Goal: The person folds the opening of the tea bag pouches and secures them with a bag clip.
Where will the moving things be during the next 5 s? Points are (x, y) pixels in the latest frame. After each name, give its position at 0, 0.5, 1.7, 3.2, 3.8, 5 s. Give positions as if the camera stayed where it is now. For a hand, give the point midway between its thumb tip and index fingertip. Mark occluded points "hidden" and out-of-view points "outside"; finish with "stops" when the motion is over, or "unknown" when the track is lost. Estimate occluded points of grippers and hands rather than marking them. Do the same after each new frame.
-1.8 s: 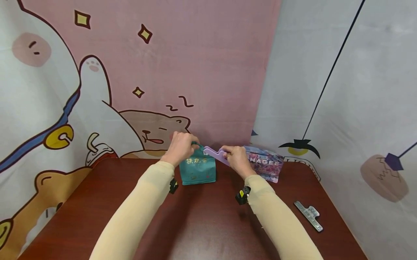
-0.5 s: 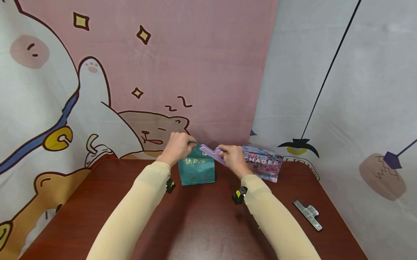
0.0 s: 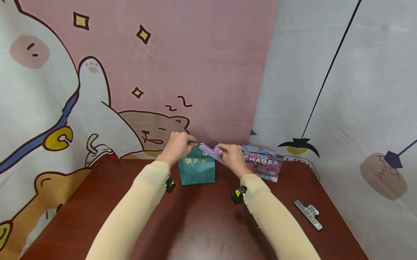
left hand: (202, 144) (199, 142) (196, 143) (195, 141) stops
right hand: (222, 150) (222, 150) (218, 147) (215, 145) stops

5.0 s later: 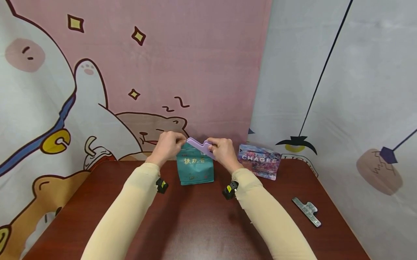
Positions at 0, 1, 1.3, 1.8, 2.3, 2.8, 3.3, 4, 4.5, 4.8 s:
left hand: (191, 142) (191, 140) (194, 139) (206, 138) (218, 141) (225, 145) (234, 146) (248, 148) (255, 149) (258, 149)
right hand: (211, 143) (219, 146) (224, 147) (236, 149) (252, 149) (264, 151) (271, 151) (280, 152) (282, 154) (282, 154)

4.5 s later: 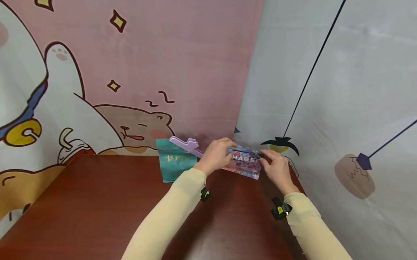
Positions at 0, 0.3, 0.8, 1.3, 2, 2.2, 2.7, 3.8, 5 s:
left hand: (240, 150) (243, 150) (246, 150) (247, 149) (248, 151) (249, 151) (251, 153) (249, 154) (253, 155)
right hand: (266, 155) (266, 155) (266, 155) (265, 155) (263, 159) (263, 158) (263, 158) (263, 163) (259, 160)

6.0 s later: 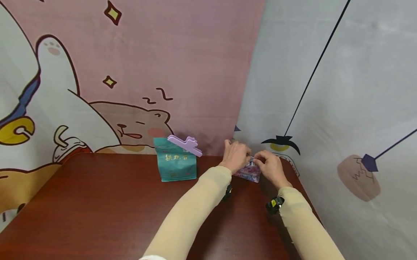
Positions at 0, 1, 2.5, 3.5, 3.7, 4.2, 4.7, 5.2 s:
left hand: (255, 157) (251, 155) (249, 155) (251, 156) (251, 156) (250, 157) (247, 158) (242, 157)
right hand: (259, 160) (264, 163) (264, 165) (265, 165) (265, 165) (264, 165) (265, 166) (268, 166)

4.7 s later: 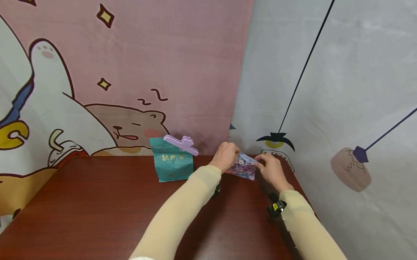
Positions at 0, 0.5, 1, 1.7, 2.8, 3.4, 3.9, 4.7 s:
glossy dark bag clip: hidden hidden (281, 206) (281, 206) (282, 205) (282, 202) (282, 199) (281, 187)
right hand: (261, 163) (263, 163) (272, 172) (283, 189) (292, 204) (292, 200) (291, 197) (289, 183)

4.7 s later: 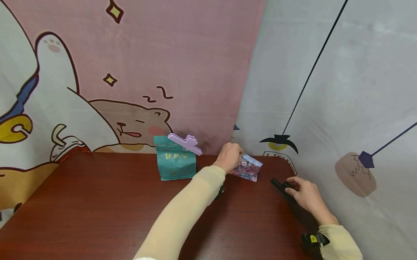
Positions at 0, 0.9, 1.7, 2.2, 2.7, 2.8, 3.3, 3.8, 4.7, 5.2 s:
glossy dark bag clip: (283, 189) (281, 182) (278, 177) (276, 173) (274, 171) (274, 171) (273, 170) (271, 169) (267, 167) (264, 166)
right hand: (292, 186) (289, 179) (287, 173) (285, 170) (284, 168) (284, 167) (282, 165) (282, 164) (277, 163) (275, 161)

